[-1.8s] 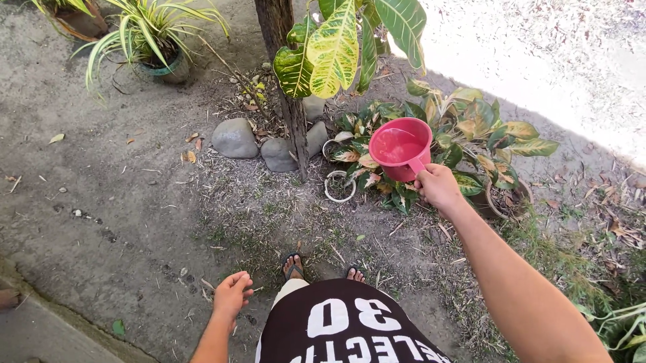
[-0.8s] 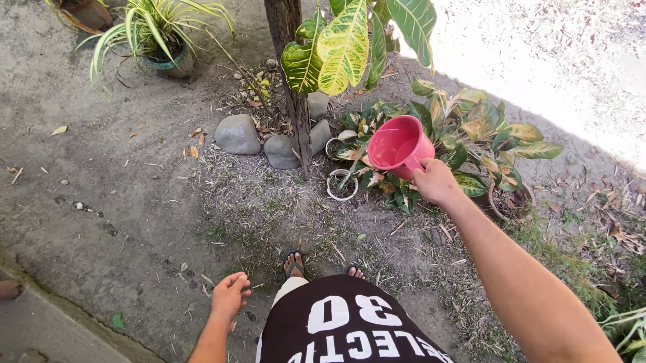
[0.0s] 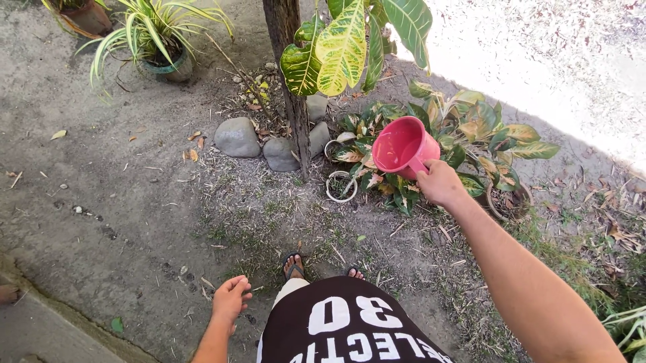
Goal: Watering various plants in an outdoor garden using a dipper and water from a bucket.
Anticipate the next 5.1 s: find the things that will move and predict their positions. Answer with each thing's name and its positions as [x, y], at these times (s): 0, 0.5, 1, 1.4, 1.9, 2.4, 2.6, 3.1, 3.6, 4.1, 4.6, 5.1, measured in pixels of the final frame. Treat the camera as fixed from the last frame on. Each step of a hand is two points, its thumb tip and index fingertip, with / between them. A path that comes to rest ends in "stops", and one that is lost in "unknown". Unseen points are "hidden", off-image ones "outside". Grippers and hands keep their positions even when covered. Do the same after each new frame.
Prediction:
pink plastic water dipper: [405, 147] [409, 138] [414, 133] [423, 120] [415, 99] [404, 83] [404, 85] [416, 113] [418, 147] [425, 158] [437, 156] [493, 157]
left hand: [244, 281]/[246, 279] [245, 281]/[247, 279] [242, 288]/[243, 286] [240, 293]/[241, 291] [240, 300]/[241, 298] [241, 305]/[241, 304] [243, 305]/[244, 303] [247, 301]/[248, 299] [246, 302]/[248, 299] [248, 303]/[249, 300] [252, 302]/[253, 299] [266, 300]/[265, 297]
right hand: [421, 173]/[421, 174] [429, 158]/[427, 164] [428, 154]/[425, 159] [429, 139]/[424, 142] [423, 118]/[418, 121] [413, 101]/[411, 100] [419, 100]/[412, 100] [433, 135]/[425, 134] [432, 176]/[425, 171] [436, 187]/[431, 184] [448, 187]/[442, 180] [515, 179]/[505, 172]

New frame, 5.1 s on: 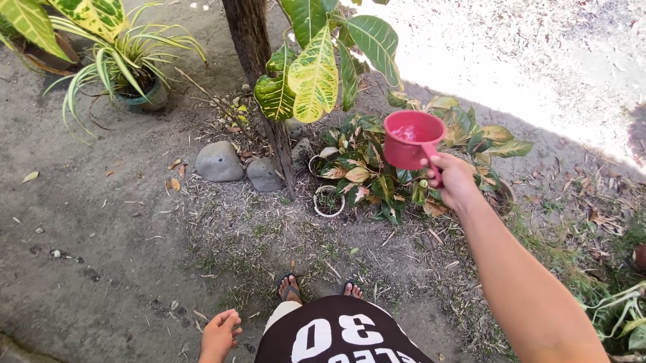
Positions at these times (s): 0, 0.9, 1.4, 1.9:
pink plastic water dipper: [414, 140] [492, 140] [536, 110] [532, 93]
left hand: [236, 314]/[237, 311] [244, 296]/[242, 295] [278, 273]/[277, 273] [310, 274]/[307, 276]
right hand: [435, 156]/[427, 152] [517, 160]/[512, 166] [557, 134]/[550, 139] [549, 117]/[541, 119]

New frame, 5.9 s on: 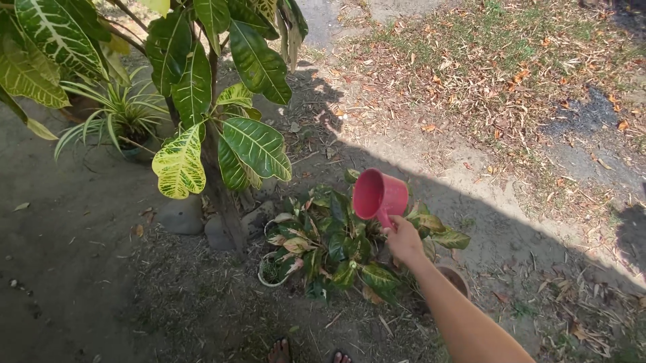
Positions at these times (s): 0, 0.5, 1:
pink plastic water dipper: [380, 196] [309, 227] [265, 242]
right hand: [385, 230]/[390, 216] [328, 260]/[324, 249] [283, 282]/[277, 274]

